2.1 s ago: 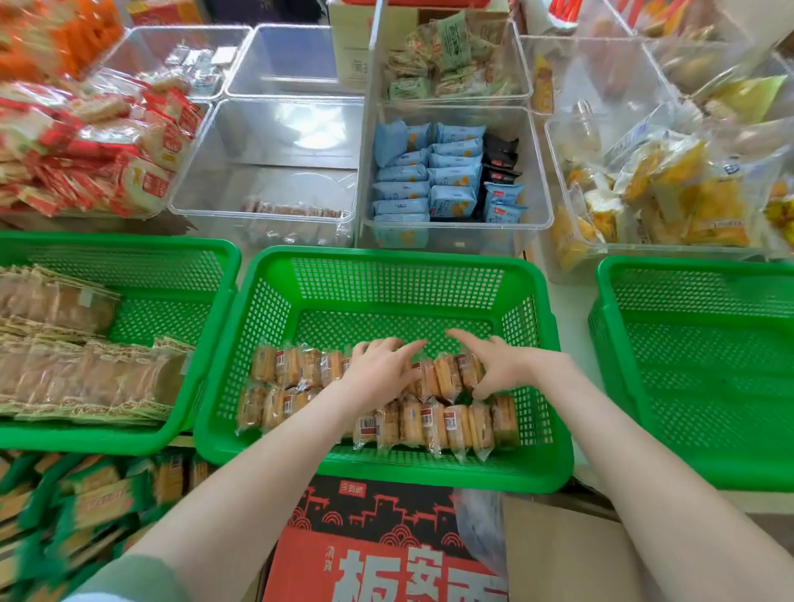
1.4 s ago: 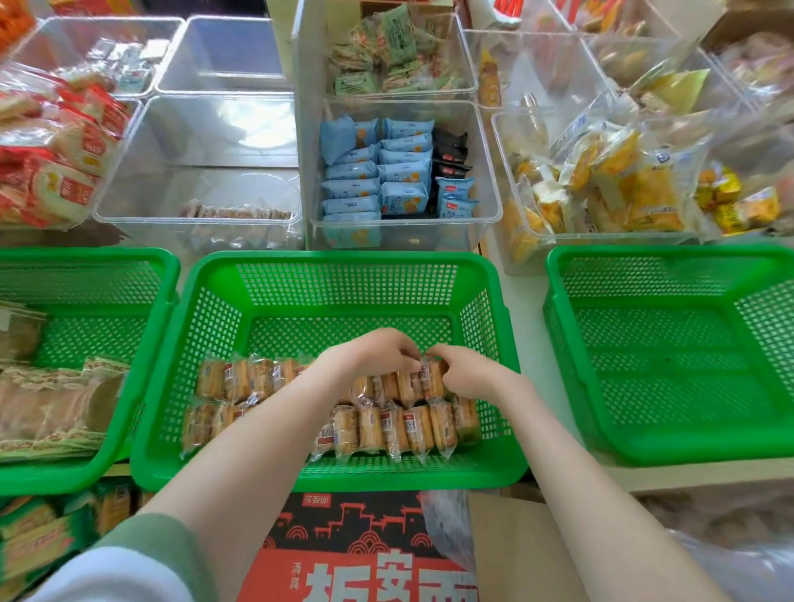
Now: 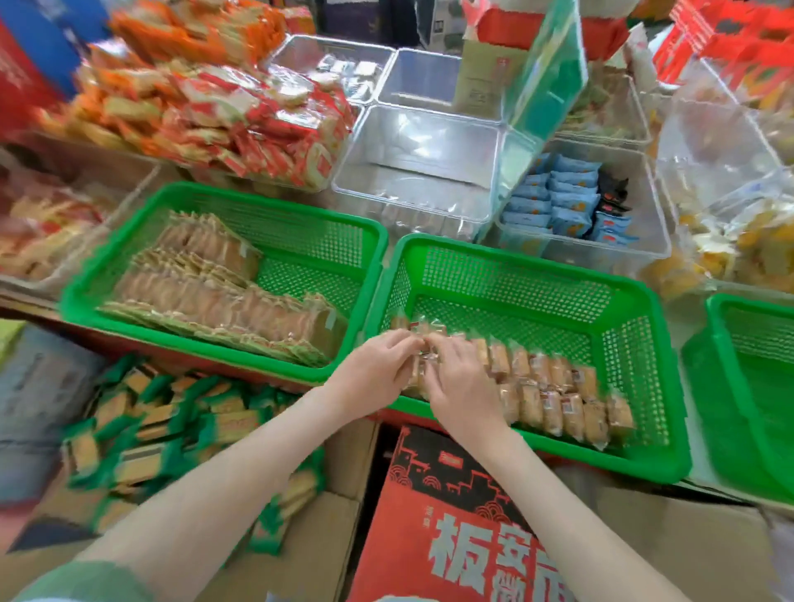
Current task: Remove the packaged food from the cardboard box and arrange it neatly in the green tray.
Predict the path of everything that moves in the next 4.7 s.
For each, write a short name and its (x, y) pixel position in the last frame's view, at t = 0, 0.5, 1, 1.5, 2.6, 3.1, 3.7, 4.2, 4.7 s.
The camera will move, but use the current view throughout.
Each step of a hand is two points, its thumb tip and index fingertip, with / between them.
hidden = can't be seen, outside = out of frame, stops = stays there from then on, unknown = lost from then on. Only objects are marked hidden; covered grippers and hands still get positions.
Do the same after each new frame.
bunch of green-ended cracker packets: hidden (171, 437) (157, 446) (188, 423) outside outside (715, 439) (729, 430) (748, 447)
left hand: (409, 359)/(417, 353) (127, 462)/(132, 441) (135, 473)/(156, 429) (178, 413)/(203, 404) outside (783, 415)/(752, 384) (746, 402)/(737, 356) (765, 429)/(755, 384) (749, 429)/(745, 410)
right hand: (428, 360)/(427, 338) (214, 436)/(212, 393) (174, 447)/(205, 402) (181, 409)/(200, 400) outside outside (699, 426)/(692, 428) (736, 463)/(706, 410) (767, 471)/(723, 426)

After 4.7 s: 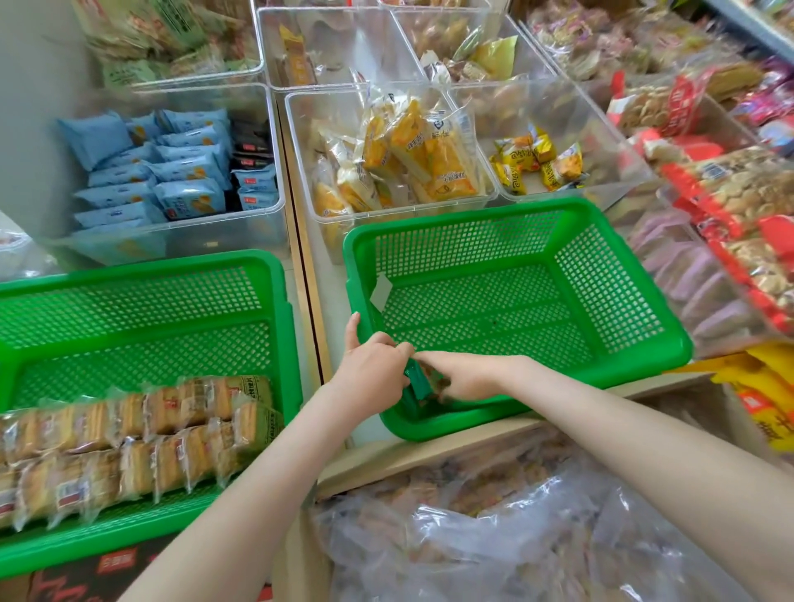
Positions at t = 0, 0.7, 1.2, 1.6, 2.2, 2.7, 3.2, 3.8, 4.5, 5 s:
left hand: (405, 370)/(409, 345) (393, 348)/(412, 343) (414, 380)/(416, 365) (414, 380)/(410, 373) (318, 401)/(335, 370) outside outside outside outside outside
right hand: (446, 397)/(414, 363) (443, 404)/(414, 356) (455, 395)/(408, 354) (467, 367)/(410, 341) (367, 420)/(346, 369) outside outside outside outside outside

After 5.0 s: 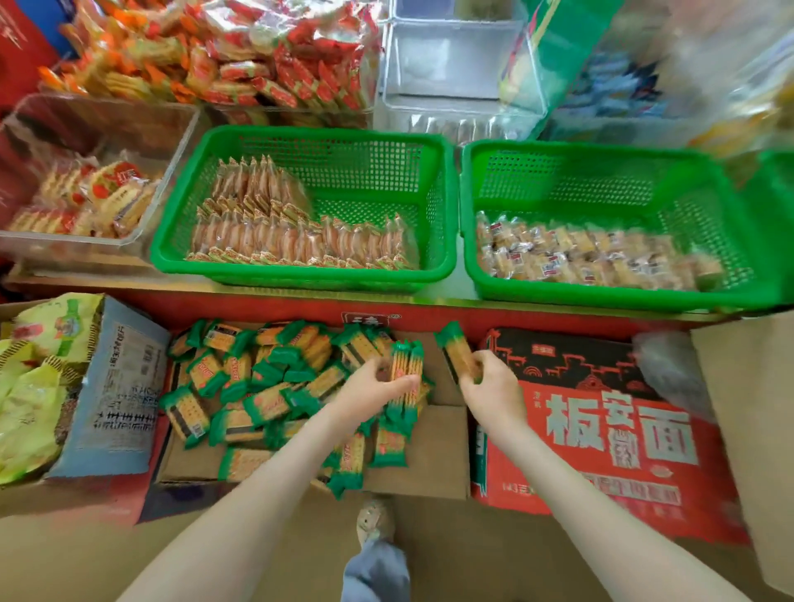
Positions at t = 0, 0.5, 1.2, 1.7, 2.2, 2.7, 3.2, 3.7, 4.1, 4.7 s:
bunch of green-ended cracker packets: (404, 377) outside outside outside outside outside outside stops
left hand: (420, 368)/(391, 354) outside outside outside outside outside outside outside (733, 371)/(716, 352) (330, 421)/(326, 394)
right hand: (465, 372)/(464, 364) outside outside outside outside outside outside outside outside/(781, 329) (437, 378)/(439, 351)

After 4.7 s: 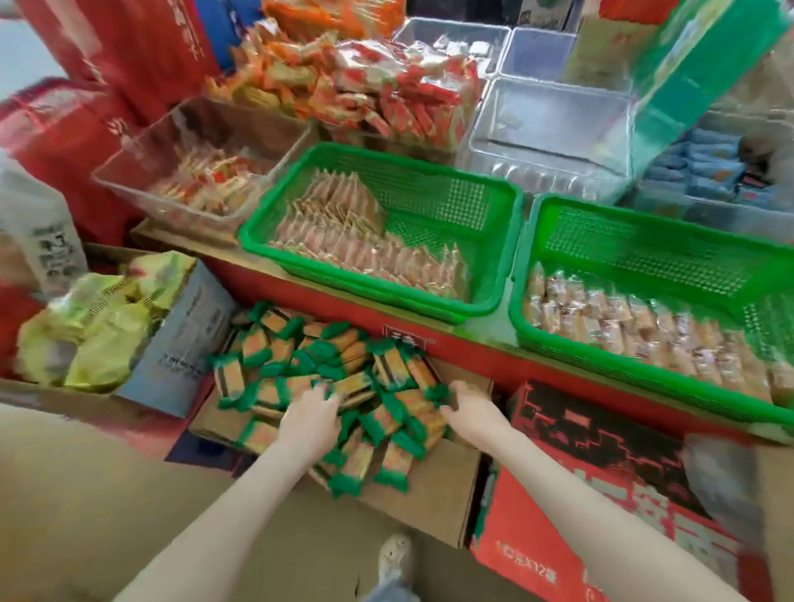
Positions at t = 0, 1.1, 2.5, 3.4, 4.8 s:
bunch of green-ended cracker packets: (397, 397) (382, 386) outside outside outside
left hand: (335, 411)/(340, 387) (365, 385)/(359, 352) outside outside outside
right hand: (442, 402)/(453, 379) (416, 403)/(395, 373) outside outside outside

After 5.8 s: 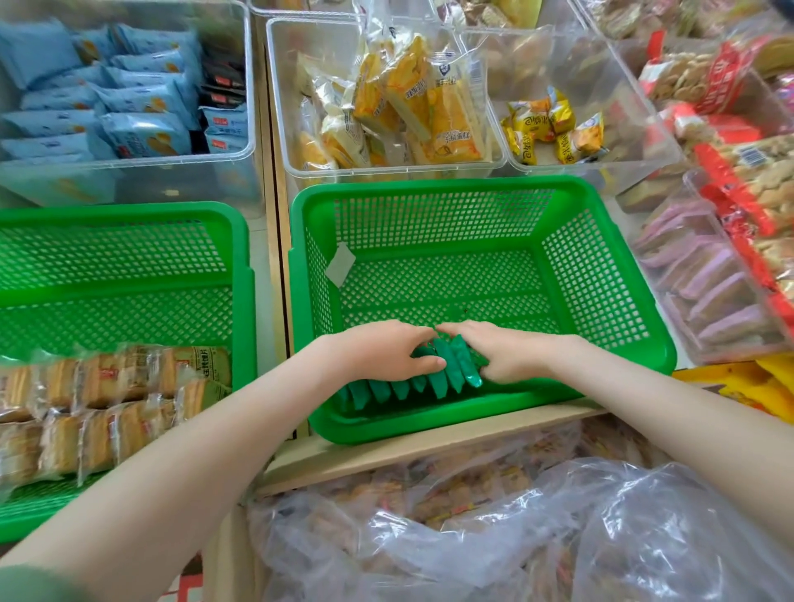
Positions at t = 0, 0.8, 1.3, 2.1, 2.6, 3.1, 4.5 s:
left hand: (443, 363)/(435, 337) (439, 356)/(435, 321) (355, 447)/(364, 387) outside outside outside outside
right hand: (484, 370)/(442, 325) (460, 372)/(450, 310) (423, 503)/(427, 405) outside outside outside outside

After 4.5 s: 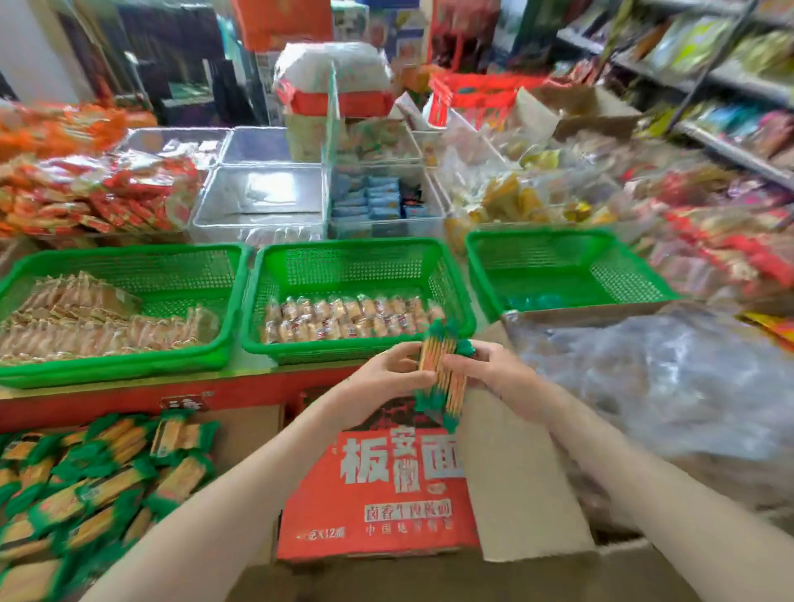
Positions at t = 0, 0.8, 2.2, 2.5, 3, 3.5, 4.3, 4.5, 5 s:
bunch of green-ended cracker packets: (444, 372) (666, 256) (584, 311) (583, 313) (581, 307) (583, 310) (589, 311) stops
left hand: (436, 382)/(437, 358) (664, 274)/(654, 240) (572, 292)/(574, 296) (580, 296)/(575, 300) (579, 293)/(574, 295) (583, 294)/(571, 303) (586, 303)/(579, 298) stops
right hand: (439, 366)/(434, 358) (670, 266)/(661, 240) (606, 318)/(571, 299) (602, 323)/(567, 302) (600, 318)/(571, 308) (595, 308)/(575, 313) (596, 311)/(574, 304) (595, 311)/(579, 310) (610, 321)/(581, 307)

